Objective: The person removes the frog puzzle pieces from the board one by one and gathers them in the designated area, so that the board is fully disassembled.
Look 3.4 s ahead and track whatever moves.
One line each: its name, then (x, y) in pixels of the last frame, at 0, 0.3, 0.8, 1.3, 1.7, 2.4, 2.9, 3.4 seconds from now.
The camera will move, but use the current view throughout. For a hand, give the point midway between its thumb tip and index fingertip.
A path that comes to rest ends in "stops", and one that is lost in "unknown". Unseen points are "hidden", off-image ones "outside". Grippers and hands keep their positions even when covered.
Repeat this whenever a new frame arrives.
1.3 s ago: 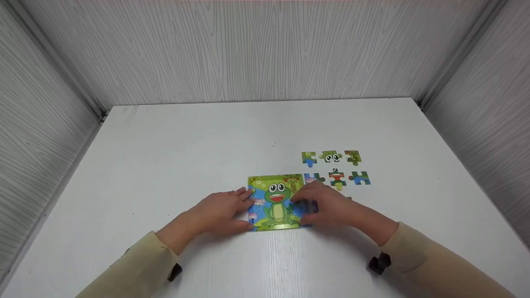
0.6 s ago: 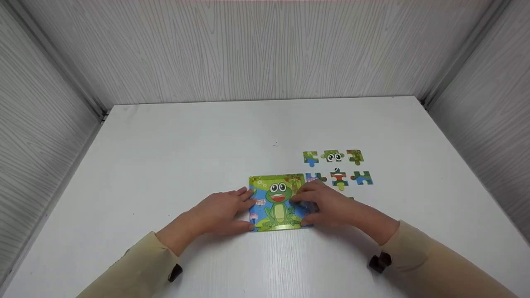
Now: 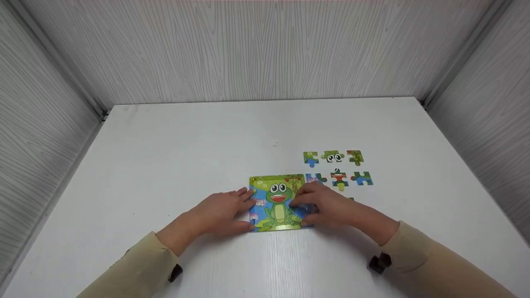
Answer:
blue and green corner puzzle piece: (300, 214) (300, 214) (300, 214) (300, 212) (301, 213) (337, 199) (363, 196) (372, 199)
right hand: (292, 211) (292, 211) (293, 213) (292, 213) (294, 208) (335, 196) (361, 194) (369, 196)

